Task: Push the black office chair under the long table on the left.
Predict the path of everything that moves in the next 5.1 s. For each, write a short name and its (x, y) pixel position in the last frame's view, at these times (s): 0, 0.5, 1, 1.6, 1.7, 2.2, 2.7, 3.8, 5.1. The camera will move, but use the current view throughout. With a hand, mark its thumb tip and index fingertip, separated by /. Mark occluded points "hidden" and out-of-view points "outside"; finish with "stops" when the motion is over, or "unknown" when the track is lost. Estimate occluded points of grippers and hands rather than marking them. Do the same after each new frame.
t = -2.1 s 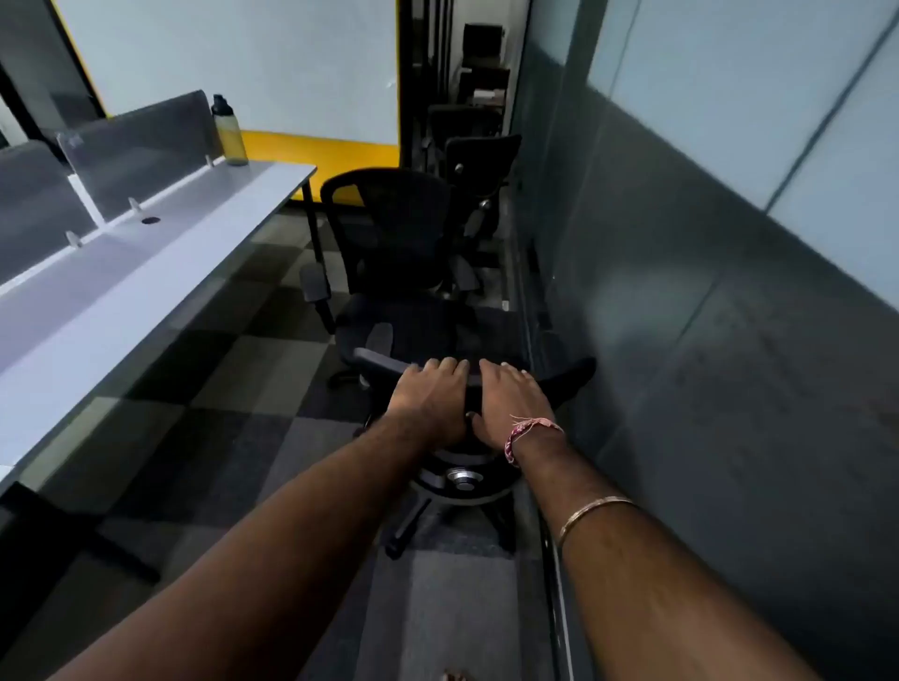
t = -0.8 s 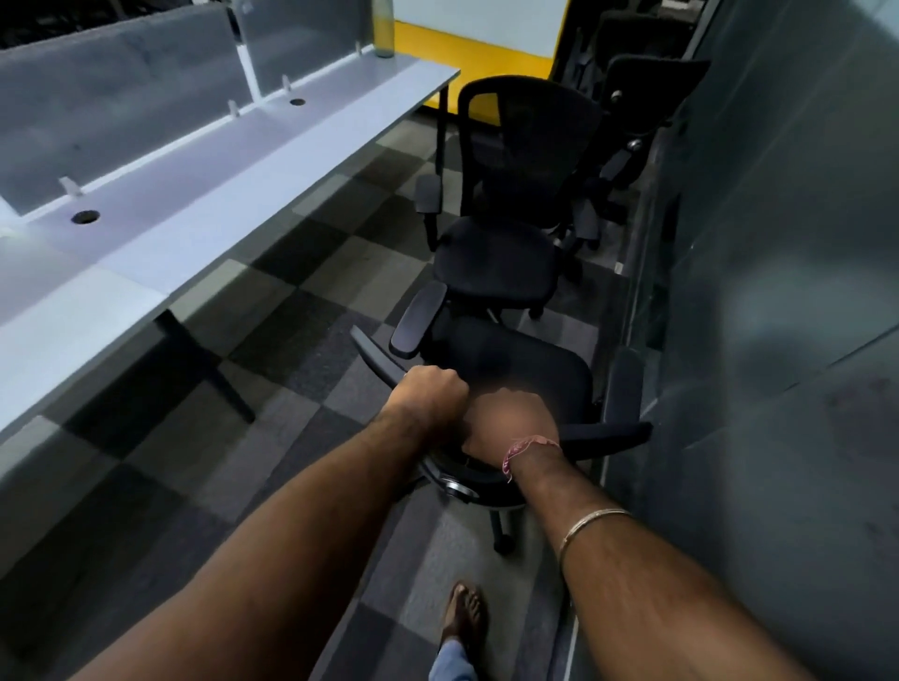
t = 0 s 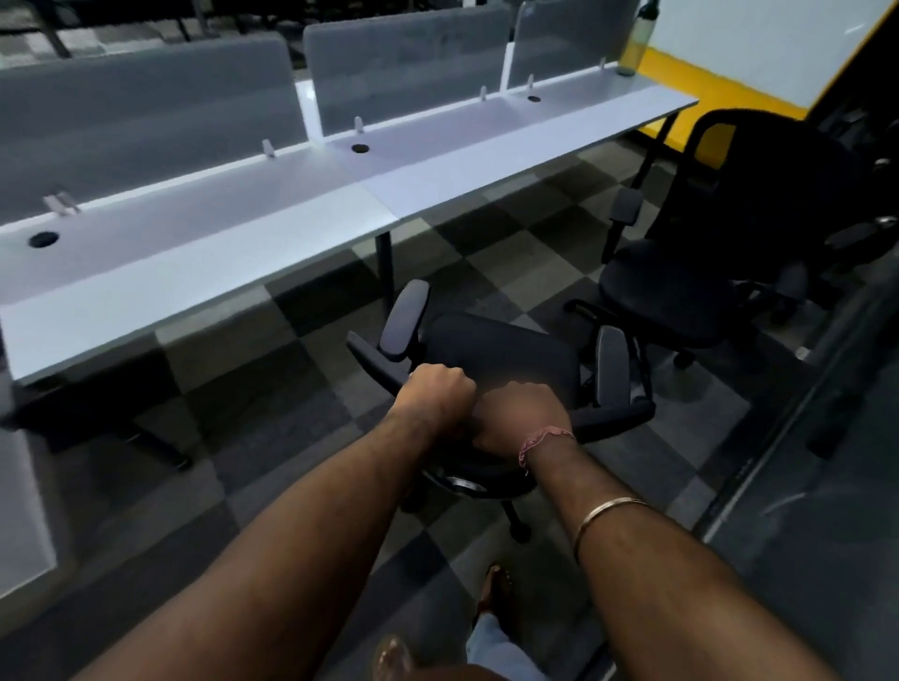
black office chair: (492, 386) (394, 414) (285, 473) outside outside outside outside hidden hidden
left hand: (469, 414)/(451, 408) (378, 454)/(359, 450) (277, 542)/(265, 547) outside outside outside outside unknown
right hand: (478, 430)/(491, 415) (394, 456)/(407, 438) (295, 531)/(320, 503) outside outside outside outside unknown

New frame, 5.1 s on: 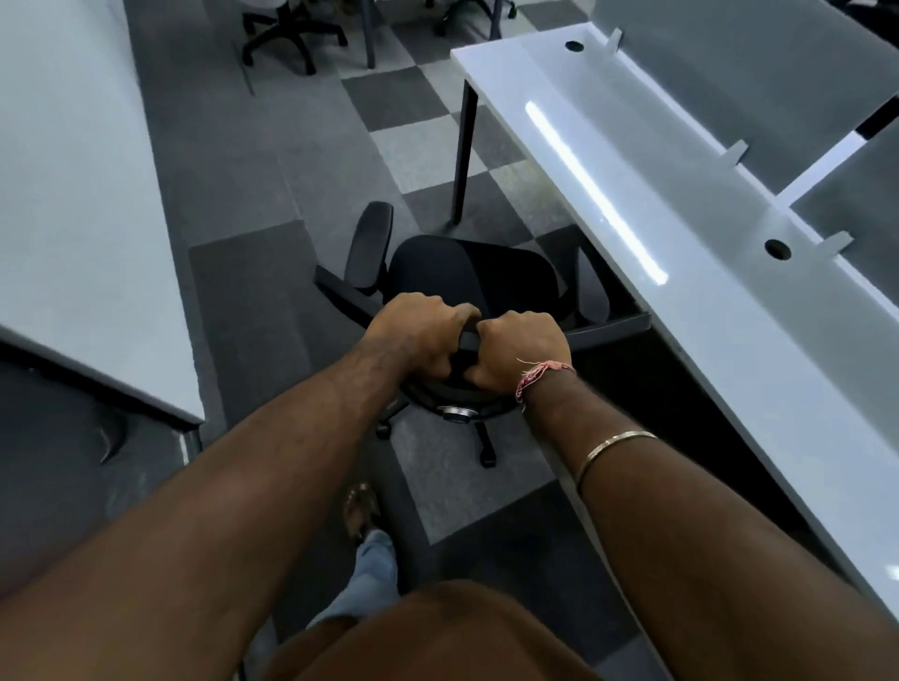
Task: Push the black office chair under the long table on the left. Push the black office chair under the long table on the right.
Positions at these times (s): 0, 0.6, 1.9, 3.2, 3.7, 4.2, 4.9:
black office chair: (468, 316) (451, 153) (387, 70) (452, 49) (453, 58) (423, 33) (438, 57)
left hand: (460, 352)/(478, 308) (440, 195)/(428, 187) (374, 109)/(370, 100) (451, 75)/(451, 65) (450, 79)/(453, 71) (451, 53)/(464, 54) (433, 270)/(470, 286)
right hand: (465, 362)/(490, 351) (448, 201)/(470, 199) (382, 120)/(400, 128) (451, 80)/(468, 81) (453, 84)/(469, 88) (452, 66)/(471, 68) (444, 283)/(467, 310)

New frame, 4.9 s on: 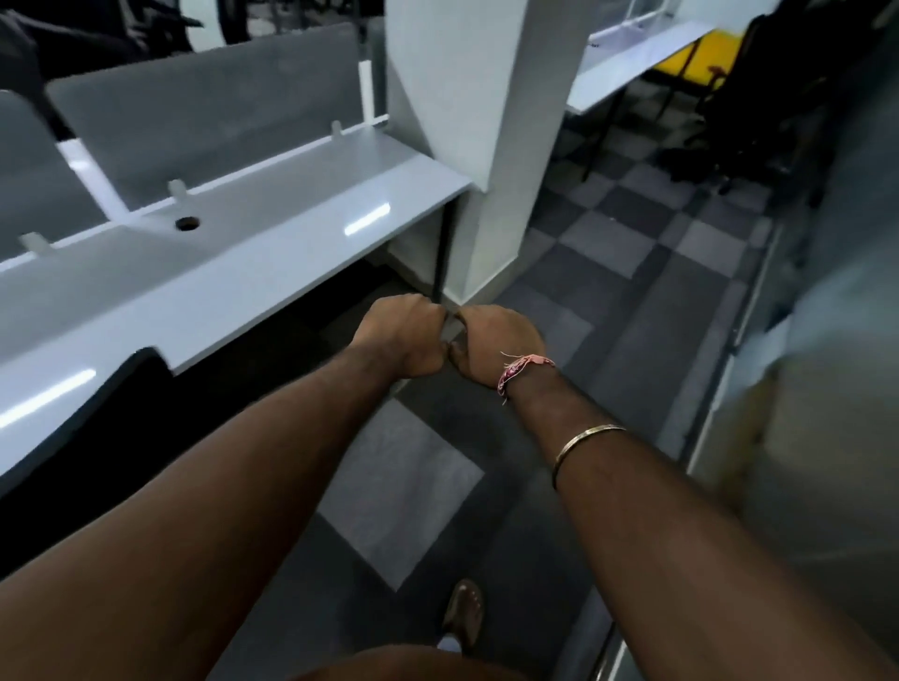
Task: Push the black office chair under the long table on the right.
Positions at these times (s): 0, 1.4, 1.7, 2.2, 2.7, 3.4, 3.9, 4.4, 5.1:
left hand: (453, 343)/(441, 327) (673, 149)/(673, 141) (704, 128)/(703, 120) (719, 96)/(718, 93) (726, 56)/(725, 54) (749, 42)/(747, 41) (747, 26)/(745, 27) (747, 25)/(743, 26) (735, 20)/(735, 19)
right hand: (450, 342)/(462, 323) (677, 146)/(687, 141) (706, 123)/(715, 122) (722, 93)/(729, 93) (730, 55)/(736, 56) (750, 43)/(754, 44) (748, 29)/(752, 30) (746, 26)/(750, 27) (740, 17)/(742, 16)

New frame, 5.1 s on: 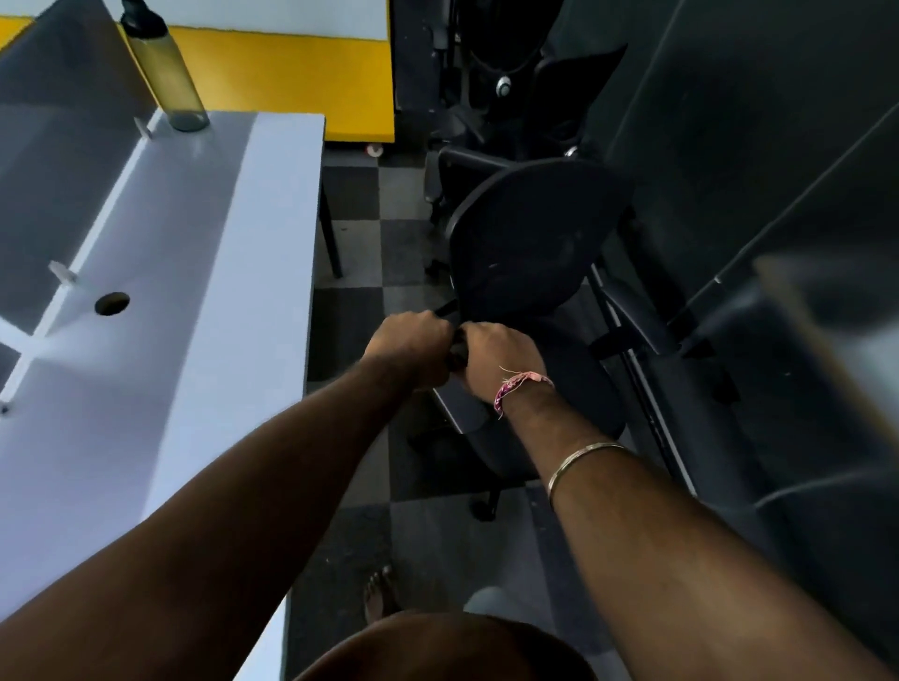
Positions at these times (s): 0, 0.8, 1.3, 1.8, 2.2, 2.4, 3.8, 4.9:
black mesh-back office chair: (534, 323) (533, 310) (541, 321) (512, 336) (519, 364) (513, 362) (536, 404) outside
left hand: (447, 359)/(442, 345) (449, 215)/(444, 209) (448, 208)/(447, 213) (436, 288)/(442, 283) (480, 336)/(483, 328) (481, 323)/(488, 315) (540, 416)/(528, 396) outside
right hand: (464, 358)/(466, 345) (455, 214)/(469, 220) (467, 214)/(470, 219) (454, 294)/(463, 295) (491, 347)/(506, 343) (493, 330)/(500, 323) (548, 408)/(559, 402) outside

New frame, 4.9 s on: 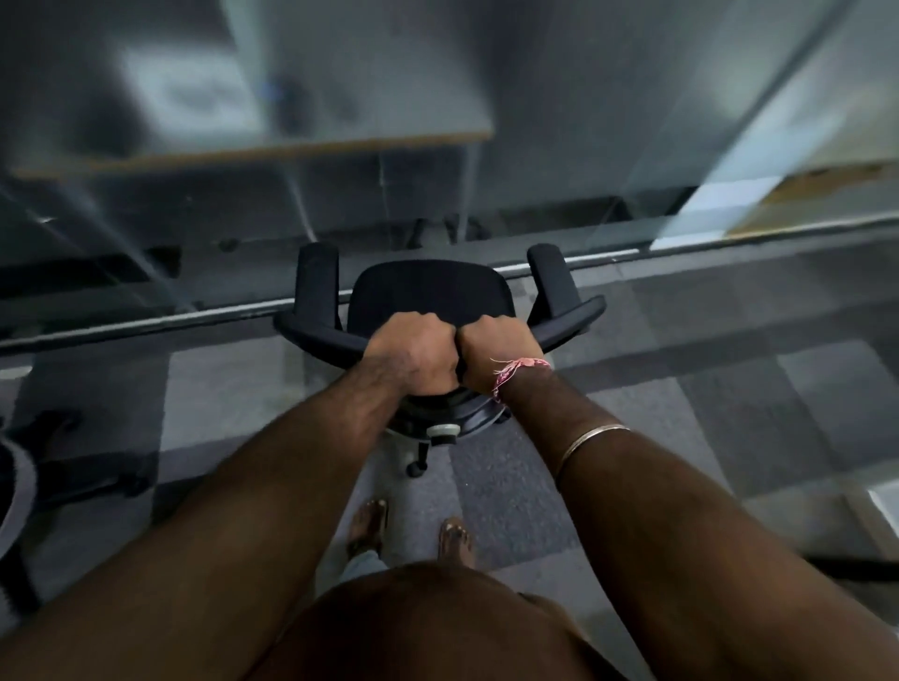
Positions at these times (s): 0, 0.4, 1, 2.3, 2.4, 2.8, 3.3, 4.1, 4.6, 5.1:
black mesh-back office chair: (438, 337) (504, 343) (606, 357) outside outside outside outside outside outside outside
left hand: (457, 365)/(439, 361) (509, 377)/(500, 359) (598, 388)/(602, 365) outside outside outside outside outside outside outside
right hand: (461, 357)/(468, 350) (513, 370)/(528, 366) (601, 386)/(624, 389) outside outside outside outside outside outside outside

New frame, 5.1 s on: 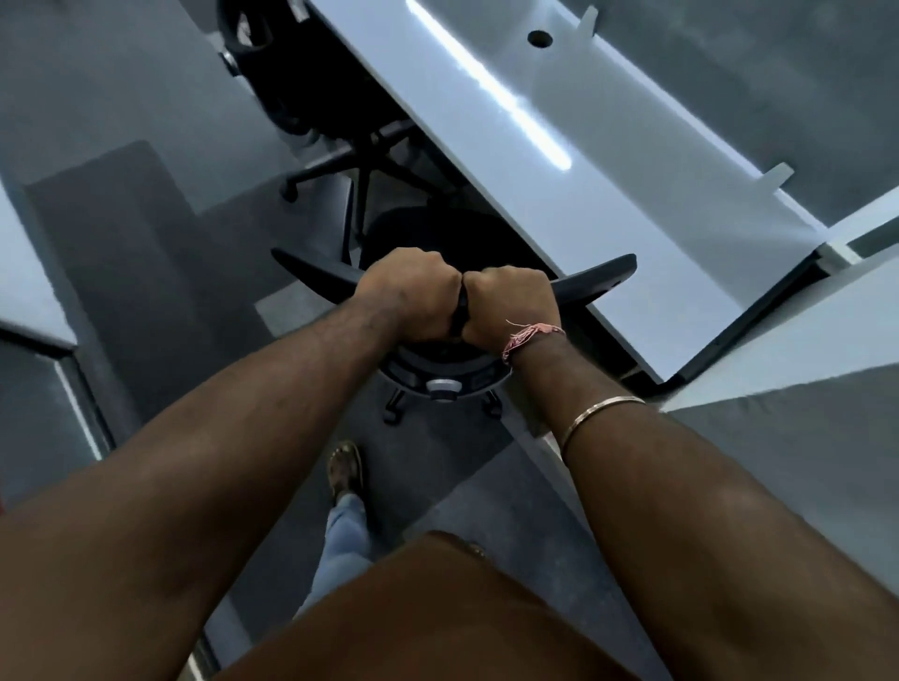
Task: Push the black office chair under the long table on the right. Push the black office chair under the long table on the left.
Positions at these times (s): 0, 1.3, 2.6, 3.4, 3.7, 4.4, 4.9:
black mesh-back office chair: (449, 298) (361, 247) (463, 191) (443, 190) (443, 190) hidden hidden
left hand: (458, 310)/(433, 308) (341, 246)/(329, 237) (461, 169)/(468, 168) (470, 246)/(495, 233) (523, 501)/(575, 493) outside unknown
right hand: (469, 315)/(478, 305) (358, 270)/(373, 266) (473, 187)/(483, 185) (473, 257)/(507, 262) (531, 497)/(581, 530) outside unknown

